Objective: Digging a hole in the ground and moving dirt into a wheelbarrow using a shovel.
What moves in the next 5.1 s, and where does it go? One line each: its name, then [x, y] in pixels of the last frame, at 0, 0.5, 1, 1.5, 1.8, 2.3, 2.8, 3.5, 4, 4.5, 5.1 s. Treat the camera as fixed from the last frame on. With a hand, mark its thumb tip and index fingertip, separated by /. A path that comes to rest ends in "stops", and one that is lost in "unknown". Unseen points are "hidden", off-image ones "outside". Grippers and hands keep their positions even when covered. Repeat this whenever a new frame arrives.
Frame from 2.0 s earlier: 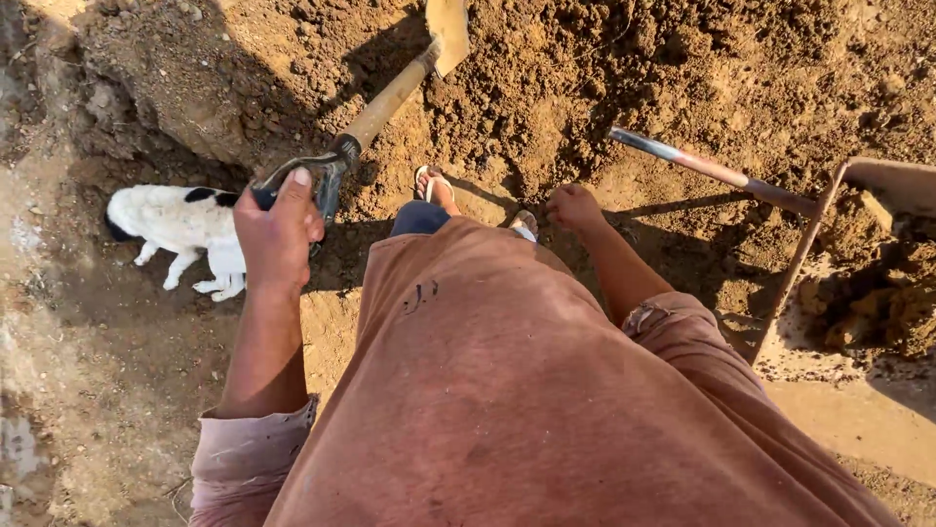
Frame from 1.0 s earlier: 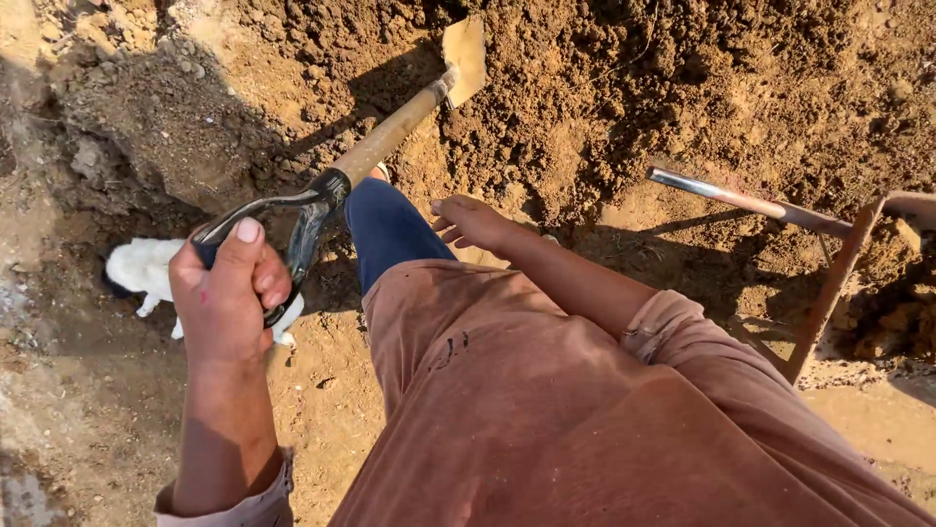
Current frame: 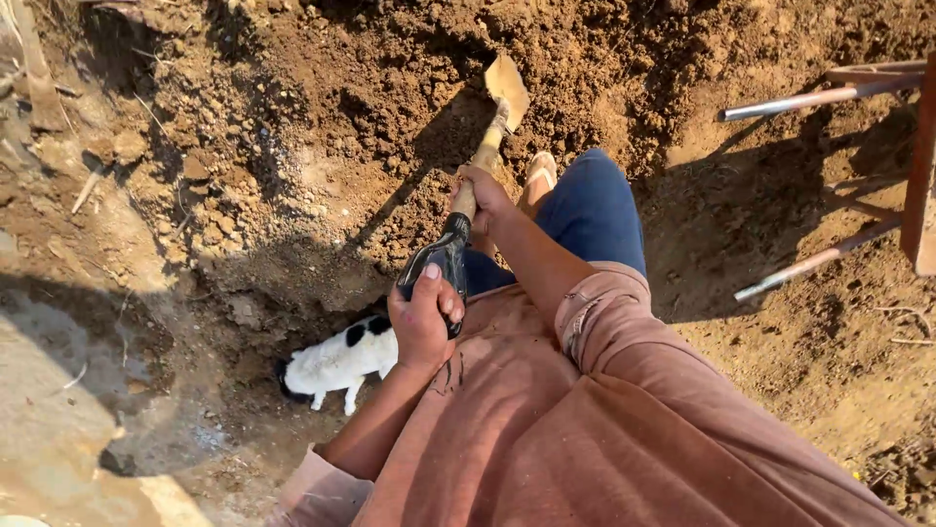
wooden shovel with black D-grip: [475, 176] [507, 118] [494, 104] [447, 137] [521, 89] [468, 99] [495, 99] [474, 87] [508, 86] [526, 98] [513, 124]
left hand: [433, 265]/[438, 284] [457, 197]/[456, 208] [415, 185]/[418, 215] [353, 226]/[361, 246] [483, 149]/[483, 181] [354, 169]/[361, 192] [426, 152]/[434, 179] [378, 132]/[390, 156] [473, 118]/[480, 144] [496, 136]/[504, 159] [476, 162]/[484, 185]
right hand: [462, 164]/[460, 179] [475, 131]/[471, 145] [452, 135]/[453, 147] [430, 182]/[436, 187] [484, 126]/[480, 139] [439, 132]/[433, 145] [464, 121]/[459, 134] [436, 118]/[442, 125] [478, 113]/[473, 128] [491, 128]/[493, 139] [532, 177]/[529, 182]

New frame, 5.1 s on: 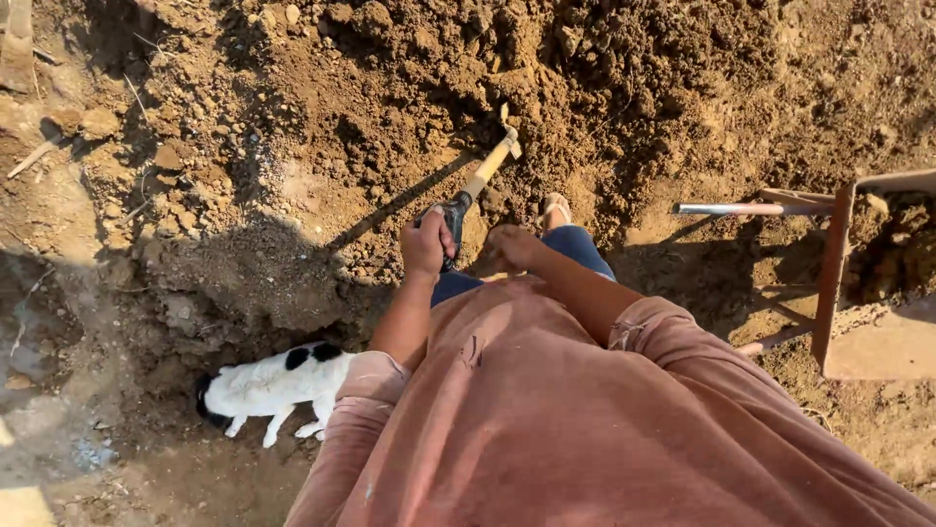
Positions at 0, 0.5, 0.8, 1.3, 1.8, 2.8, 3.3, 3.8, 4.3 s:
wooden shovel with black D-grip: [477, 181] [447, 188] [463, 180] [441, 228] [471, 250] [854, 218] [918, 242] [821, 224] [698, 243]
left hand: [438, 209]/[442, 233] [343, 228]/[352, 242] [367, 236]/[367, 246] [352, 305]/[365, 315] [408, 344]/[421, 354] [743, 279]/[724, 267] [853, 297]/[855, 285] [676, 290]/[657, 273] [678, 455]/[656, 450]
right hand: [490, 234]/[487, 238] [525, 289]/[512, 273] [559, 291]/[544, 289] [484, 178]/[479, 193] [483, 198]/[485, 202] [894, 195]/[886, 200] [902, 228]/[878, 220] [848, 207]/[825, 207] [675, 199]/[656, 216]

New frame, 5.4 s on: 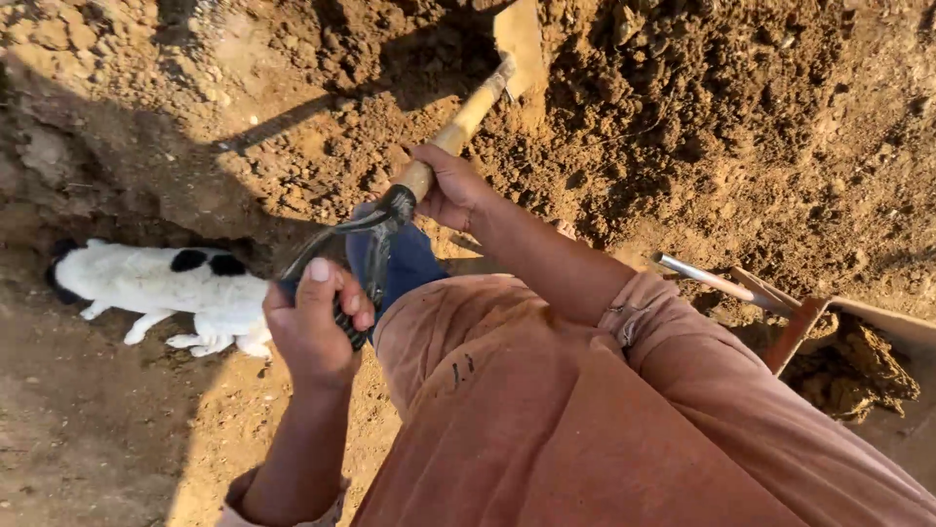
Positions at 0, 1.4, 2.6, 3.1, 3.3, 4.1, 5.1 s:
wooden shovel with black D-grip: [436, 154] [439, 202] [495, 113] [494, 158] [496, 181] [513, 155] [465, 122]
left hand: [317, 269]/[335, 295] [331, 275]/[317, 311] [434, 141]/[409, 187] [497, 237]/[472, 264] [498, 263]/[478, 287] [499, 247]/[475, 262] [361, 100]/[347, 144]
right hand: [413, 151]/[407, 166] [396, 166]/[388, 175] [448, 119]/[442, 130] [468, 155]/[460, 162] [477, 160]/[468, 164] [461, 167]/[454, 177] [414, 126]/[404, 125]

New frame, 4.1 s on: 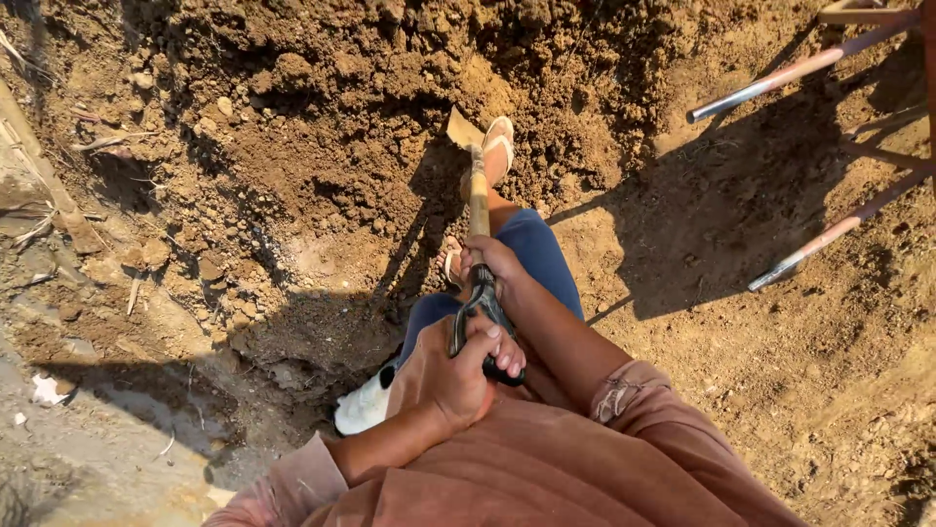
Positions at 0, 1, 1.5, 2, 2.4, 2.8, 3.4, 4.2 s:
wooden shovel with black D-grip: [478, 227] [437, 230] [409, 190] [401, 210] [417, 168] [397, 180] [415, 210] [407, 229]
left hand: [494, 330]/[489, 349] [369, 313]/[382, 339] [312, 256]/[327, 280] [318, 274]/[332, 296] [327, 224]/[342, 247] [296, 262]/[312, 281] [322, 279]/[339, 293] [313, 309]/[336, 316]
right hand: [466, 238]/[468, 248] [420, 239]/[414, 245] [385, 206]/[394, 210] [384, 218]/[386, 225] [391, 190]/[401, 189] [372, 232]/[416, 223] [385, 220]/[400, 220] [509, 304]/[497, 279]

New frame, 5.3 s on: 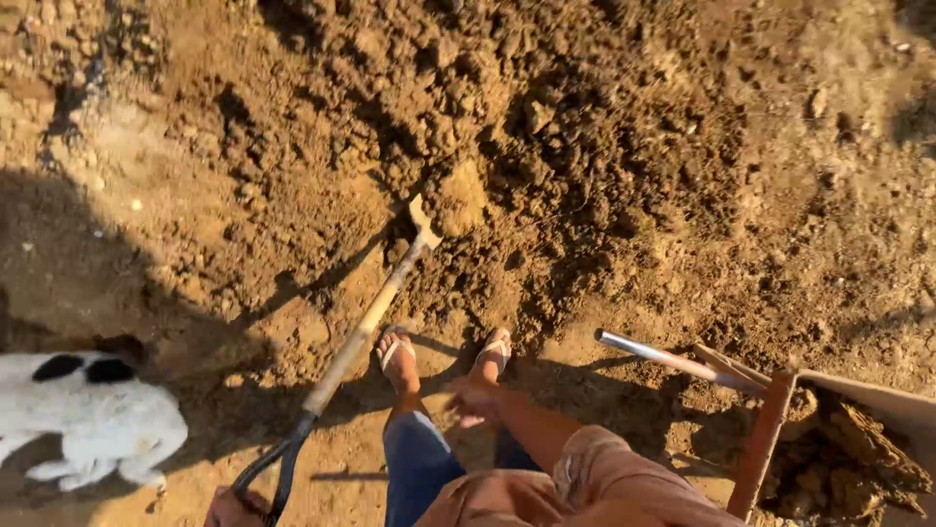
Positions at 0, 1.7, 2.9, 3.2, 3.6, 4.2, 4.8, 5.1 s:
wooden shovel with black D-grip: [355, 340] outside [310, 507] [271, 452] [281, 428] [162, 372] outside outside
left hand: [227, 485]/[260, 500] outside/[627, 506] outside outside outside outside outside outside

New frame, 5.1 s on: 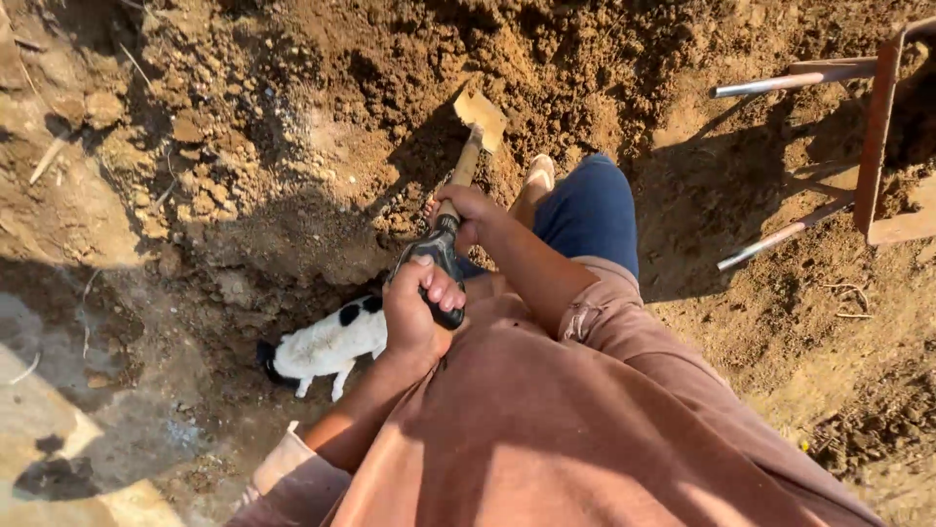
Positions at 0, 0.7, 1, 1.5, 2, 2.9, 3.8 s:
wooden shovel with black D-grip: [458, 186] [480, 145] [494, 102] [461, 144] [490, 125] [416, 128] [459, 202]
left hand: [425, 260]/[423, 283] [453, 207]/[448, 232] [470, 154]/[466, 179] [400, 228]/[402, 248] [469, 174]/[473, 196] [331, 179]/[340, 197] [395, 293]/[407, 303]
right hand: [435, 189]/[437, 194] [443, 168]/[446, 173] [455, 139]/[463, 138] [431, 172]/[448, 172] [459, 153]/[460, 161] [392, 148]/[414, 151] [462, 151]/[465, 158]

